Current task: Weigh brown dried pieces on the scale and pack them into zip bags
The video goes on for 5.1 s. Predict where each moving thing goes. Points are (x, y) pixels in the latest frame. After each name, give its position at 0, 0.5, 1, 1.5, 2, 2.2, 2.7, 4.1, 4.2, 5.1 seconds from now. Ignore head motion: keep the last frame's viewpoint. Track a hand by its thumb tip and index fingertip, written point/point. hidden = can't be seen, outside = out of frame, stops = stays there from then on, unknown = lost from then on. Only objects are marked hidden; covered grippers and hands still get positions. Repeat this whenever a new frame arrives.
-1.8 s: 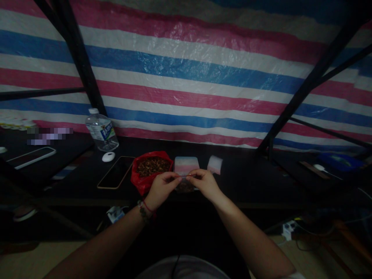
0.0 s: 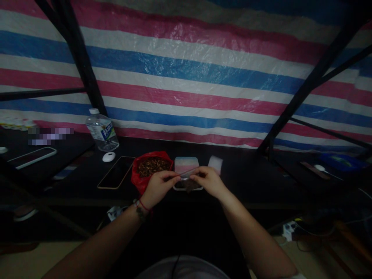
small clear zip bag of brown pieces: (188, 181) (237, 171) stops
small clear cup: hidden (209, 172) (209, 170) (208, 167) (208, 166) (208, 166) (207, 166) (162, 163) (162, 162) (166, 161)
left hand: (178, 176)/(179, 174) (156, 169)/(156, 164) (157, 169)/(158, 164) (166, 167)/(162, 161) (162, 159)/(159, 161) (162, 158)/(158, 160) (163, 157)/(158, 159) (157, 174)/(155, 172) (155, 176)/(153, 176) (152, 178)/(153, 182)
right hand: (192, 174)/(193, 174) (240, 166)/(242, 164) (211, 170)/(211, 161) (207, 171)/(206, 163) (206, 170)/(205, 162) (206, 169)/(206, 162) (205, 170)/(205, 161) (162, 168)/(159, 160) (163, 165)/(160, 158) (165, 163)/(163, 157)

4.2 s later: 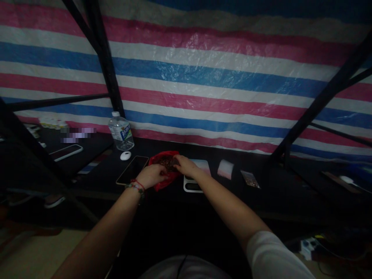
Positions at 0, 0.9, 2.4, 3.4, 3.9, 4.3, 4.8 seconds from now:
small clear cup: (173, 163) (176, 162) (167, 162) (168, 164) (175, 160) (200, 159) (201, 165)
left hand: (167, 176)/(165, 176) (165, 178)/(166, 182) (164, 164)/(165, 158) (166, 166)/(167, 161) (163, 162)/(164, 158) unknown
right hand: (174, 166)/(172, 159) (177, 164)/(174, 158) (166, 168)/(165, 162) (166, 170)/(164, 161) (173, 166)/(173, 157) (197, 163)/(197, 157) (201, 170)/(203, 158)

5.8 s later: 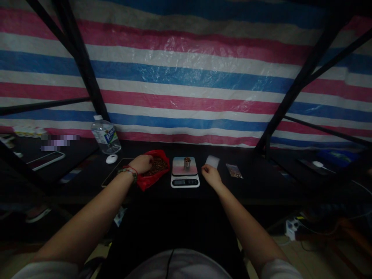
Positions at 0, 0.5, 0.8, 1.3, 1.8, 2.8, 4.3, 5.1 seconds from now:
small clump of brown dried pieces: hidden hidden hidden hidden hidden (154, 163) (181, 164) (181, 164)
left hand: (152, 164)/(153, 164) (159, 164)/(158, 162) (156, 163)/(157, 163) (158, 169)/(157, 164) (158, 170)/(157, 165) (154, 166)/(155, 165) (176, 160)/(179, 156) (151, 171)/(149, 170)

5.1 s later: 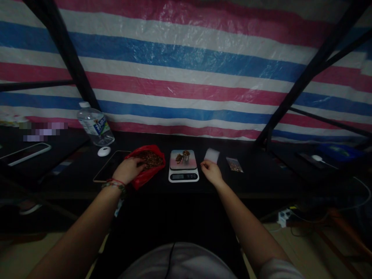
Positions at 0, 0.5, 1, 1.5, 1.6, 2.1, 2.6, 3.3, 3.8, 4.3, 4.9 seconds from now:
small clear zip bag: hidden (212, 154) (211, 156) (211, 157) (211, 157) (211, 141) (167, 161) (176, 167) (174, 170) (177, 174) (179, 178)
left hand: (147, 165)/(145, 163) (149, 160)/(148, 159) (151, 162)/(151, 160) (150, 162)/(150, 159) (149, 162)/(149, 159) (148, 157)/(148, 154) (177, 176)/(178, 171) (175, 173)/(177, 179) (175, 178)/(178, 180) (179, 179)/(180, 184) (178, 177)/(175, 177)
right hand: (203, 166)/(200, 166) (206, 163)/(205, 157) (206, 162)/(207, 163) (210, 163)/(210, 164) (211, 162)/(211, 163) (216, 145)/(215, 142) (178, 169)/(174, 166) (181, 176)/(176, 174) (183, 178)/(175, 178) (182, 178)/(176, 177) (182, 179)/(176, 181)

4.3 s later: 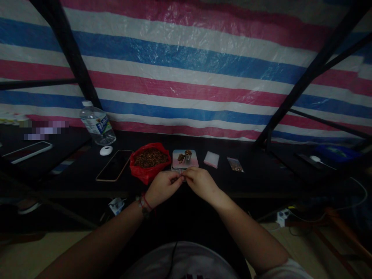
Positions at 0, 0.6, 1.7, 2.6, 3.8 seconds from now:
small clear zip bag: (181, 173) (182, 177) (177, 180) (169, 170) (171, 170)
small clear cup: (188, 156) (188, 156) (188, 156) (189, 154) (179, 163)
left hand: (183, 178)/(183, 183) (181, 176)/(179, 176) (182, 194)/(183, 172) (175, 176)/(172, 163) (179, 177)/(175, 162)
right hand: (186, 177)/(180, 177) (185, 178)/(179, 180) (178, 186)/(176, 179) (186, 157)/(188, 152) (176, 170)/(172, 158)

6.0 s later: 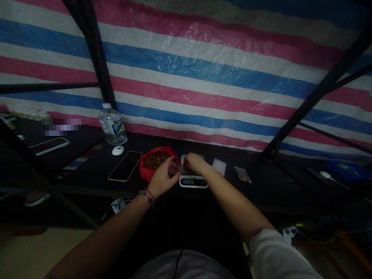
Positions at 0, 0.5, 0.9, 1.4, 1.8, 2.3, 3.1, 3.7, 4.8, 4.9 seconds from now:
small clear zip bag: (174, 168) (173, 166) (171, 167) (172, 167) (174, 167) (175, 168) (187, 185) (191, 182) (192, 180) (190, 178)
small clump of brown dried pieces: (186, 163) (183, 156) (172, 162) (172, 164) hidden hidden hidden (188, 186) (190, 185) (189, 183)
left hand: (178, 173)/(176, 157) (177, 171)/(173, 155) (177, 170)/(175, 160) (178, 169)/(175, 158) (178, 170)/(175, 158) (180, 173)/(178, 160) (190, 191)/(193, 178) (194, 193)/(195, 187) (193, 186)/(192, 185) (194, 188)/(193, 184)
right hand: (187, 163)/(185, 164) (182, 158)/(177, 156) (173, 164)/(167, 161) (175, 160)/(168, 160) (188, 164)/(186, 163) (189, 165)/(185, 164) (185, 191)/(183, 192) (196, 180)/(193, 171) (197, 177)/(197, 179) (197, 176)/(197, 178)

